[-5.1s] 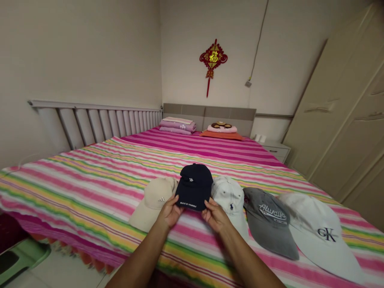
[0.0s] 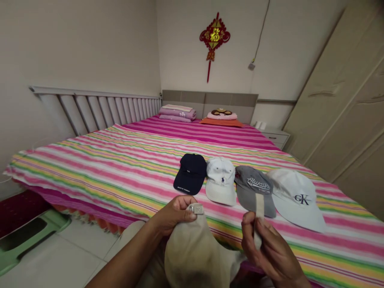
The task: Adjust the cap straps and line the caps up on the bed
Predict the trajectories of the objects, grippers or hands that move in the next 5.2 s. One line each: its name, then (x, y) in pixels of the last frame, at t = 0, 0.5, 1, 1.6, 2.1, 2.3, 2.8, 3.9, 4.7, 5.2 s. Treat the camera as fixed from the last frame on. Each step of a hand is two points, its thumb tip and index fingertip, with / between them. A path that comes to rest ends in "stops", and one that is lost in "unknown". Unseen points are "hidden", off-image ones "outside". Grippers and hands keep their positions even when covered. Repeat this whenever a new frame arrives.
beige baseball cap: (197, 256) (197, 258) (197, 260) (198, 258) (199, 259) (199, 259) (198, 260) (198, 263) stops
left hand: (195, 218)/(196, 211) (201, 220)/(201, 209) (205, 226)/(202, 213) (199, 215)/(200, 207) (200, 217)/(201, 209) (201, 218)/(202, 209) (206, 220)/(205, 211) (206, 222)/(203, 213) (207, 223)/(206, 214) (202, 212)/(204, 217)
right hand: (255, 217)/(245, 221) (223, 219)/(223, 230) (208, 216)/(213, 230) (213, 216)/(218, 225) (210, 218)/(215, 227) (210, 217)/(216, 227) (208, 214)/(213, 223) (211, 217)/(213, 215) (206, 226)/(209, 214) (208, 227)/(205, 223)

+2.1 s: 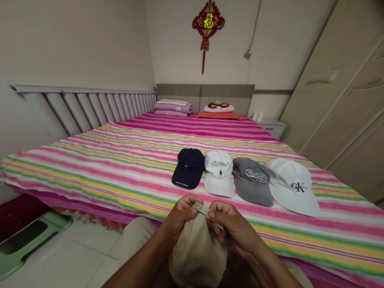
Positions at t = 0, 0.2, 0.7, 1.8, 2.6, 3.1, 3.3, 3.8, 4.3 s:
left hand: (198, 211)/(199, 203) (198, 212)/(199, 203) (204, 213)/(203, 204) (204, 216)/(201, 207) (205, 216)/(204, 207) (200, 206)/(202, 210) (194, 203)/(197, 208) (203, 220)/(204, 223) (195, 214)/(193, 218)
right hand: (208, 211)/(213, 220) (207, 210)/(214, 220) (206, 207)/(211, 216) (209, 211)/(211, 208) (204, 219)/(207, 208) (207, 220)/(203, 216) (210, 223)/(209, 222) (204, 222)/(201, 214) (216, 215)/(218, 229)

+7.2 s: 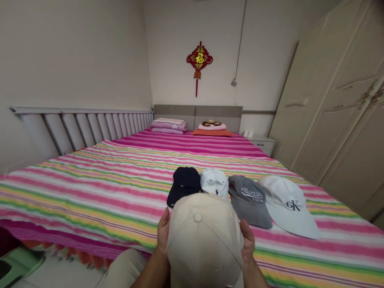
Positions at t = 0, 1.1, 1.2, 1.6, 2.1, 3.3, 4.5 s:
beige baseball cap: (205, 240) (151, 214) (151, 200) (155, 178) (156, 186) stops
left hand: (172, 208)/(187, 209) (133, 222)/(132, 206) (135, 207)/(135, 194) (144, 184)/(145, 177) (143, 183)/(144, 184) (175, 206)/(175, 208) (180, 209)/(180, 213)
right hand: (241, 219)/(215, 213) (221, 224)/(210, 223) (223, 225)/(213, 223) (221, 226)/(213, 225) (220, 227)/(212, 226) (254, 218)/(258, 218) (236, 225)/(236, 229)

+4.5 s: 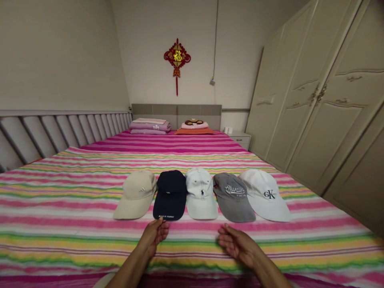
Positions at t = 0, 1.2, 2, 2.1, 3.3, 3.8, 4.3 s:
left hand: (165, 217)/(165, 222) (145, 217)/(146, 221) (141, 223)/(141, 223) (141, 223)/(141, 224) unknown
right hand: (222, 224)/(222, 228) (218, 224)/(218, 224) (234, 229)/(235, 227) (233, 229)/(234, 228) unknown

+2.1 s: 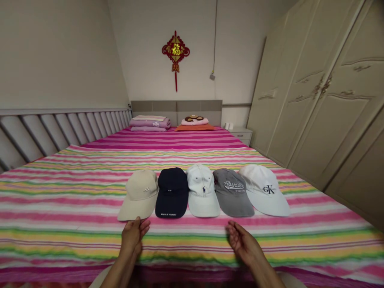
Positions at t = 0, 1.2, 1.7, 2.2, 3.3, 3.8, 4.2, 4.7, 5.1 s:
beige baseball cap: (139, 194) (139, 195) (139, 195) (139, 195) (139, 195) (139, 196) (147, 198) (193, 246) (187, 272)

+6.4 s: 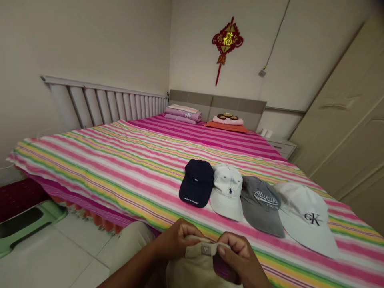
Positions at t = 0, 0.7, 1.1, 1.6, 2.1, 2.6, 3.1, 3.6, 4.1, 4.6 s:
navy baseball cap: (197, 182) (197, 182) (197, 182) (197, 182) (195, 178) (191, 229) (212, 260) (216, 263) (207, 247) (193, 223)
beige baseball cap: (198, 270) (199, 263) (160, 224) (161, 170) (163, 169) stops
left hand: (205, 243)/(210, 247) (190, 239)/(186, 240) (160, 166)/(159, 173) (163, 154)/(159, 151) (175, 182)/(179, 191) (185, 198)/(186, 195) (209, 223)/(213, 220) (205, 208)/(203, 210) (186, 213)/(190, 219) (173, 206)/(176, 200)
right hand: (219, 245)/(221, 257) (223, 228)/(228, 241) (211, 227)/(203, 229) (207, 210)/(204, 215) (201, 199)/(206, 202) (232, 261)/(214, 244) (227, 231)/(223, 244) (243, 221)/(241, 232) (232, 236)/(238, 232) (231, 205)/(227, 201)

